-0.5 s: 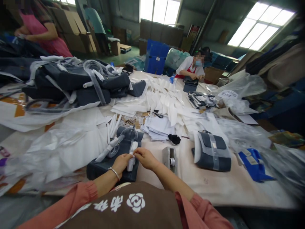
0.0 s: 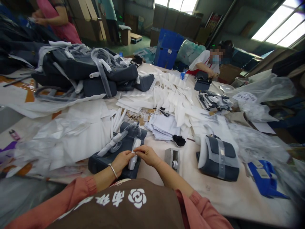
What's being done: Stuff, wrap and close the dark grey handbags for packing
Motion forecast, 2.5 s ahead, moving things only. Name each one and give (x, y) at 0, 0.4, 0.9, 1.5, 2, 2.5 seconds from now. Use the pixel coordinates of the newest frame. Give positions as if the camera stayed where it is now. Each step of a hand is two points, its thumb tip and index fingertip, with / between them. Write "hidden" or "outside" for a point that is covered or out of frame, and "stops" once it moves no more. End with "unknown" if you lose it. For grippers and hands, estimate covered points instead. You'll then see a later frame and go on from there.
left hand: (137, 154)/(137, 155) (137, 152)/(136, 156) (137, 151)/(136, 155) (132, 155)/(132, 151) (122, 158)/(123, 155) (105, 150)/(104, 147)

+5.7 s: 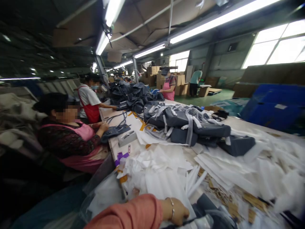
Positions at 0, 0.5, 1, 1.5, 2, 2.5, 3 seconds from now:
dark grey handbag with wrapped straps: (210, 218) outside outside outside outside outside outside
white foam wrapping sheet: hidden hidden hidden (180, 184) (180, 195) (181, 195) (181, 191)
left hand: (183, 228)/(187, 224) (192, 221)/(196, 226) (197, 219)/(198, 221) (193, 212)/(194, 214) (168, 209)/(171, 211) (168, 209)/(177, 211) (183, 204)/(183, 207)

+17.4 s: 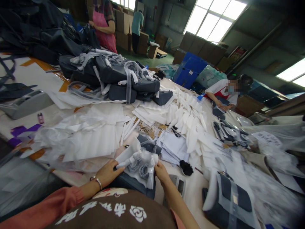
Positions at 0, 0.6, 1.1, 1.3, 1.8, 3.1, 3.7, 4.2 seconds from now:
white foam wrapping sheet: (136, 163) (136, 165) (139, 166) (140, 167) (141, 169) (138, 165) stops
left hand: (123, 167)/(119, 169) (122, 163)/(123, 157) (123, 164)/(119, 166) (123, 166)/(122, 168) (125, 165)/(121, 169) (136, 148)/(136, 146) (137, 151)/(135, 149) (136, 151)/(133, 150)
right hand: (152, 164)/(151, 163) (148, 182)/(148, 181) (155, 177)/(155, 177) (156, 183)/(156, 181) (156, 192)/(158, 199) (153, 165)/(153, 164) (152, 170)/(152, 166) (153, 166)/(156, 165)

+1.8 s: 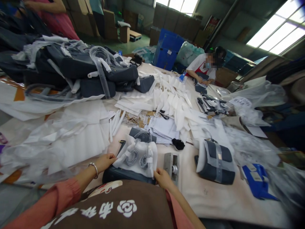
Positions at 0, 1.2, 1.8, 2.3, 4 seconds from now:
left hand: (118, 159)/(115, 163) (125, 139)/(126, 138) (127, 142)/(125, 141) (126, 143)/(124, 143) (116, 155)/(116, 148)
right hand: (152, 172)/(155, 177) (146, 151)/(147, 150) (147, 155)/(146, 152) (147, 151)/(150, 150) unknown

